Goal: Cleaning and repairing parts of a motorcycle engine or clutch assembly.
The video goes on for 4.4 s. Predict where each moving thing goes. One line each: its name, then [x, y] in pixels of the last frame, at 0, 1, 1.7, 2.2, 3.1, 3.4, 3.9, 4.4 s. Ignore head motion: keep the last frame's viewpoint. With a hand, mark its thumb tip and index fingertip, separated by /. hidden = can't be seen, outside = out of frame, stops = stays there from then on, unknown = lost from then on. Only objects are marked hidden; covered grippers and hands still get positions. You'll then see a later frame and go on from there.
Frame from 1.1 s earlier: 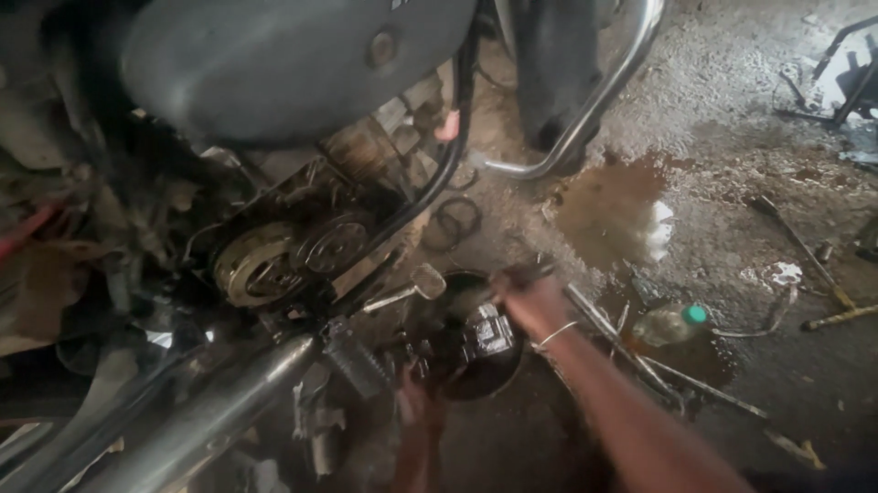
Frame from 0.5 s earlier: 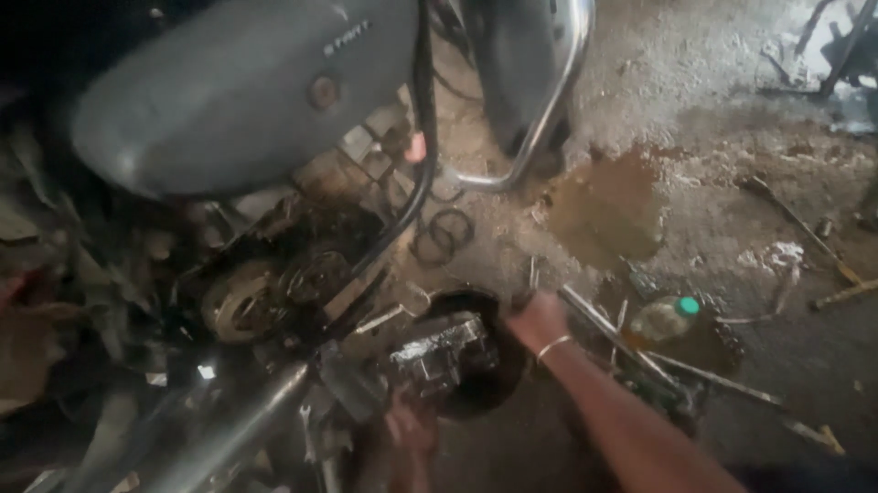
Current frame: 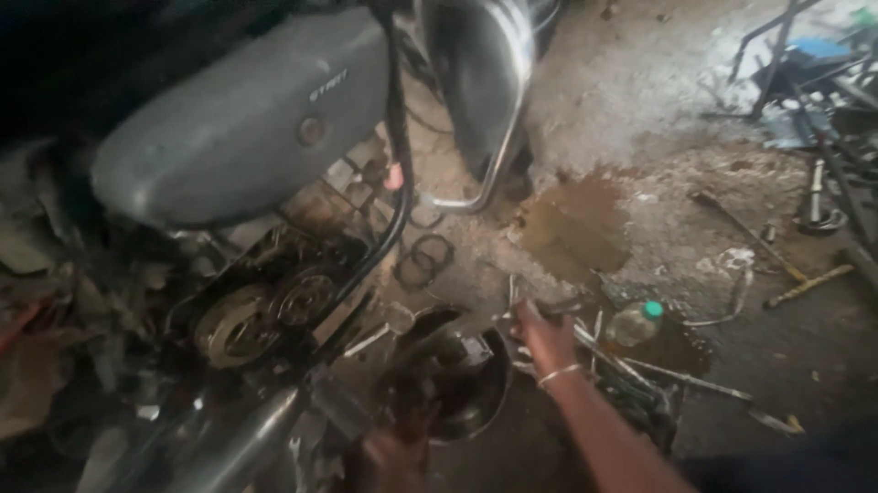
oily metal engine cover: [436, 364] [417, 379] [417, 380] [427, 363] [449, 354] [444, 358] [436, 363] [457, 350]
small cleaning brush: [538, 312] [488, 336] [508, 329] [523, 325] hidden hidden hidden [478, 385]
left hand: [412, 427]/[391, 412] [356, 442]/[373, 428] [344, 439]/[361, 415] [362, 431]/[379, 405] [433, 375]/[412, 364] [404, 375]/[403, 358] [437, 349]/[430, 331] [416, 333]/[433, 325]
right hand: [519, 306]/[517, 312] [479, 334]/[487, 330] [494, 339]/[492, 329] [530, 313]/[530, 317] [488, 330]/[483, 307] [474, 337]/[469, 314] [452, 340]/[447, 328] [478, 376]/[473, 367]

